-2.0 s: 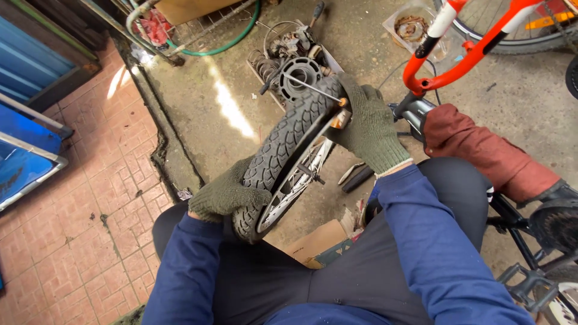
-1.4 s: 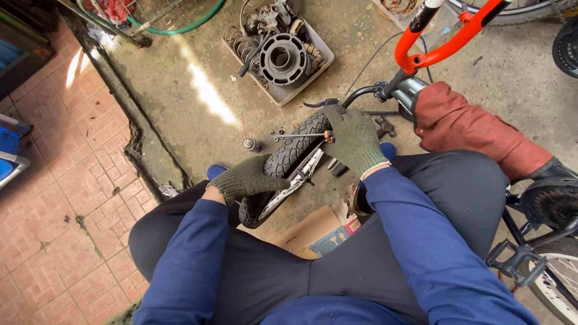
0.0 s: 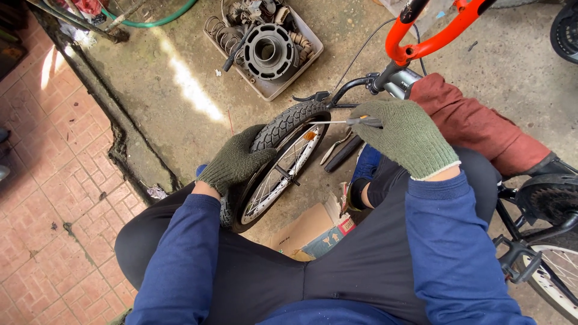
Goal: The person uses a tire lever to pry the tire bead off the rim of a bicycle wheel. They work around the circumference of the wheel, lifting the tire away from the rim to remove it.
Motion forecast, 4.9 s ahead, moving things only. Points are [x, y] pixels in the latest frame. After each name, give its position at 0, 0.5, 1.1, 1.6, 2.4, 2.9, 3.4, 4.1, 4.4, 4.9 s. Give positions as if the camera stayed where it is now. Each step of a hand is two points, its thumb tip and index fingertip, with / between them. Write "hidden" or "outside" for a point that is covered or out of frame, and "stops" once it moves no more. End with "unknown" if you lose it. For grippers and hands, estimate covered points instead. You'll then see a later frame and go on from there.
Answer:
screwdriver with orange and black handle: [349, 122] [349, 109] [321, 111] [306, 137] [306, 136] [302, 137] [324, 131] [308, 150] [322, 145] [307, 128]
left hand: [274, 151]/[268, 129] [275, 151]/[269, 127] [279, 149]/[261, 120] [278, 148]/[256, 114] [276, 148]/[258, 114] [279, 148]/[259, 117] [281, 146]/[260, 116] [279, 142]/[262, 115] [269, 139]/[247, 115] [272, 140]/[247, 116]
right hand: [357, 133]/[358, 115] [360, 113]/[353, 99] [331, 115]/[328, 108] [303, 150]/[313, 132] [303, 150]/[309, 131] [297, 151]/[306, 133] [321, 136]/[326, 127] [308, 155]/[314, 139] [314, 157]/[323, 141] [311, 138]/[317, 128]

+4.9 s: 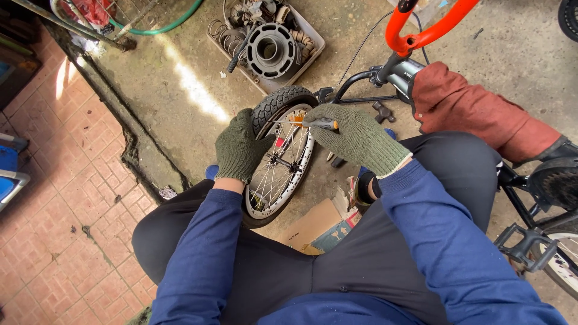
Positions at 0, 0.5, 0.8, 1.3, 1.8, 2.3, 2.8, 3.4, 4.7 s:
small bicycle wheel with black tire: [278, 156] [281, 157] [280, 156] [279, 155] [280, 156] [280, 155] [280, 156] [279, 154] [301, 165]
screwdriver with orange and black handle: [307, 123] [314, 104] [314, 98] [313, 103] [299, 96] [298, 149] [306, 150] [335, 91] [335, 114]
left hand: [274, 137]/[249, 114] [277, 141]/[253, 116] [278, 142]/[254, 116] [279, 141]/[254, 117] [275, 144]/[256, 116] [274, 139]/[253, 113] [270, 137]/[251, 114] [274, 136]/[255, 110] [297, 141]/[306, 151]
right hand: [312, 132]/[317, 123] [318, 109]/[313, 98] [321, 104]/[315, 94] [322, 108]/[312, 97] [312, 103]/[302, 93] [304, 166]/[309, 147] [313, 171]/[315, 153] [329, 121]/[344, 113] [325, 135]/[325, 127]

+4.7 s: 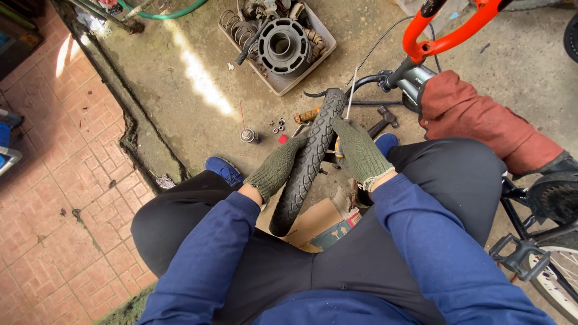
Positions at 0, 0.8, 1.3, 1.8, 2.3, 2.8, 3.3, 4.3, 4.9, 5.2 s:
small bicycle wheel with black tire: [309, 162] [310, 145] [303, 142] [304, 124] [310, 130] [310, 110] [313, 115] [302, 138] [332, 151] [321, 145]
screwdriver with orange and black handle: [347, 116] [375, 81] [352, 90] [333, 99] [329, 109] [332, 97] [328, 93] [356, 88] [354, 84] [338, 91]
left hand: [309, 138]/[315, 149] [339, 166]/[320, 128] [315, 140]/[308, 124] [304, 137]/[293, 128] [303, 127]/[304, 121] [306, 134]/[297, 113] [303, 116]/[296, 109] [314, 119]/[303, 119] [344, 190]/[325, 147] [325, 203]/[327, 167]
right hand: [335, 135]/[336, 128] [334, 148]/[327, 124] [343, 122]/[327, 118] [311, 127]/[318, 121] [318, 110]/[320, 98] [326, 110]/[325, 88] [321, 123]/[321, 93] [346, 103]/[343, 91] [354, 93]/[339, 99] [322, 112]/[319, 120]

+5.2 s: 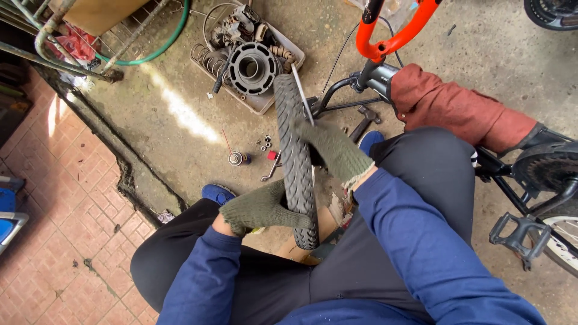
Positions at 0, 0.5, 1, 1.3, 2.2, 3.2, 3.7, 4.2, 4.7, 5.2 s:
small bicycle wheel with black tire: [297, 161] [260, 136] [256, 150] [272, 137] [274, 136] [268, 144] [264, 151] [269, 158] [274, 159] [274, 162]
screwdriver with orange and black handle: [305, 104] [263, 165] [263, 167] [311, 103] [277, 145] [274, 143] [273, 145] [277, 157] [302, 140] [293, 147]
left hand: [308, 221]/[309, 181] [236, 118]/[241, 111] [262, 142]/[257, 131] [295, 167]/[269, 131] [240, 119]/[258, 129] [247, 127]/[254, 117] [248, 123]/[246, 119] [278, 153]/[264, 131] [275, 153]/[255, 129] [262, 148]/[244, 120]
right hand: [292, 128]/[293, 135] [263, 209]/[268, 177] [264, 187]/[271, 180] [298, 117]/[299, 119] [260, 184]/[273, 153] [272, 164]/[276, 164] [274, 164]/[278, 161] [281, 184]/[277, 176] [302, 161]/[308, 148] [308, 154]/[303, 143]

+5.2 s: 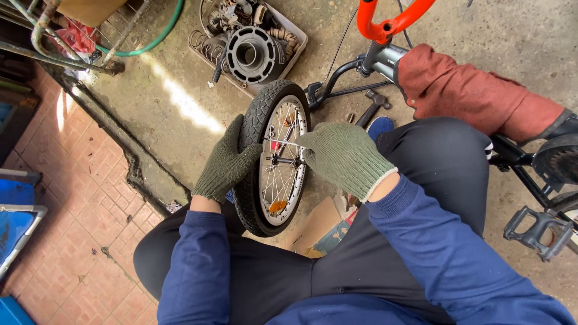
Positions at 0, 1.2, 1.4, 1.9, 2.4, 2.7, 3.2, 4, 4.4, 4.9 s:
small bicycle wheel with black tire: [274, 159] [272, 157] [269, 159] [281, 166] [317, 165] [320, 161] [323, 160] [316, 158] [308, 162] [270, 149]
screwdriver with orange and black handle: [291, 144] [273, 157] [284, 157] [310, 103] [353, 92] [358, 96] [369, 102] [354, 93] [334, 105] [336, 78]
left hand: [259, 145]/[241, 117] [255, 150]/[235, 112] [256, 150]/[234, 112] [290, 149]/[263, 119] [291, 168]/[288, 153] [282, 166]/[283, 151] [280, 176]/[284, 161] [300, 168]/[298, 161] [273, 159]/[276, 145] [208, 114]/[117, 85]
right hand: [307, 151]/[302, 139] [287, 174]/[289, 159] [301, 174]/[308, 163] [298, 127]/[308, 127] [316, 125]/[342, 113] [331, 126]/[342, 117] [339, 120]/[354, 110] [340, 108]/[336, 107] [318, 139]/[318, 119] [365, 184]/[338, 115]

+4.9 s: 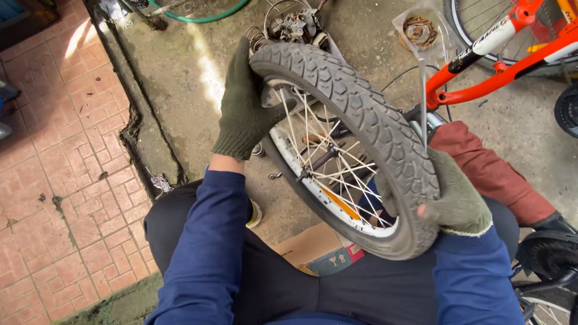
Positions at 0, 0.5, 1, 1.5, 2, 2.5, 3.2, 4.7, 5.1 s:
small bicycle wheel with black tire: [343, 152] [338, 167] [348, 154] [326, 158] [328, 159] [328, 163] stops
screwdriver with orange and black handle: [424, 117] [409, 129] [497, 111] [363, 126] [351, 123] [342, 130] [347, 182] [328, 169] [325, 162]
left hand: [294, 99]/[253, 40] [272, 122]/[269, 89] [290, 128]/[290, 105] [314, 143]/[316, 128] [316, 146]/[314, 134] [312, 150]/[310, 134] [330, 145]/[325, 120] [313, 162]/[329, 123] [315, 166]/[330, 128]
right hand: [418, 213]/[403, 148] [417, 200]/[388, 149] [454, 126]/[458, 128] [366, 164]/[374, 135] [362, 156]/[366, 131] [356, 148]/[359, 131] [351, 208]/[354, 197] [327, 175]/[326, 175] [318, 168]/[321, 169]

